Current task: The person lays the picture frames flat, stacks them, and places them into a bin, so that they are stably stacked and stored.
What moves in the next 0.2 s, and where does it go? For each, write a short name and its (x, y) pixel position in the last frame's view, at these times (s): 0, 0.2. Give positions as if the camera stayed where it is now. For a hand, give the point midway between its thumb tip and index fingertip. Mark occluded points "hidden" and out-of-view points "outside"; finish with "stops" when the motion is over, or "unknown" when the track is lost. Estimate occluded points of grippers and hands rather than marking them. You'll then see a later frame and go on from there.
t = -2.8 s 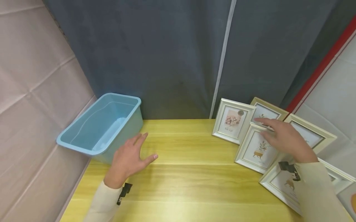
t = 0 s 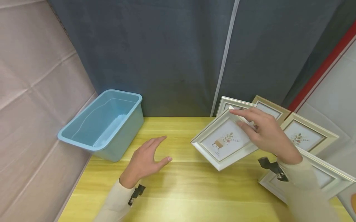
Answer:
white picture frame with deer print: (226, 140) (218, 145)
right hand: (236, 118) (228, 123)

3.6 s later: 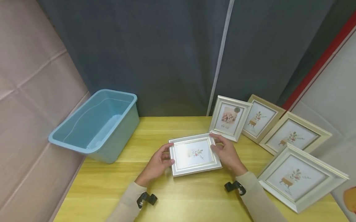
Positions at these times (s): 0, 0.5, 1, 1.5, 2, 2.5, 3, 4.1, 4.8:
white picture frame with deer print: (194, 154) (192, 158) (191, 160) stops
white picture frame with deer print: (295, 178) (295, 178) (295, 178) (295, 178) (295, 178) (295, 178) (295, 178) (292, 178) (284, 173)
right hand: (211, 141) (209, 150) (208, 152) (210, 150) (219, 146) (240, 146) (268, 150) (299, 155) (292, 151)

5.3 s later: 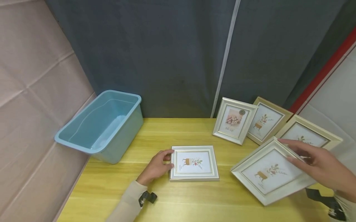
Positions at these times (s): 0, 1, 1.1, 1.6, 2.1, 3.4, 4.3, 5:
white picture frame with deer print: (270, 172) (233, 162) (230, 161) (214, 163) (206, 166) (199, 159) (196, 156) (193, 158)
left hand: (173, 158) (178, 148) (179, 147) (194, 150) (192, 153) (178, 155) (172, 151) (171, 150)
right hand: (285, 151) (249, 139) (246, 139) (228, 140) (220, 143) (215, 141) (215, 145) (213, 151)

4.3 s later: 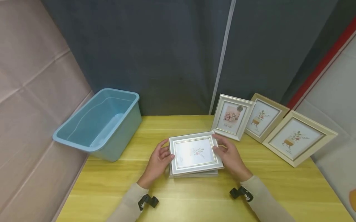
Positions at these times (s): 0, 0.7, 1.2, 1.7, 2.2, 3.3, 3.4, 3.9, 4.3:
right hand: (214, 142) (212, 148) (211, 149) (211, 150) (211, 149) (221, 132) (223, 129) (228, 118) (234, 106)

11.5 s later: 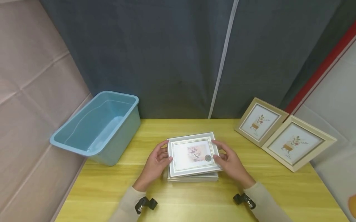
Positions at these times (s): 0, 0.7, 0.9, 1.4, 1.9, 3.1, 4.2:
right hand: (213, 149) (211, 156) (211, 156) (211, 156) (211, 156) (215, 149) (234, 134)

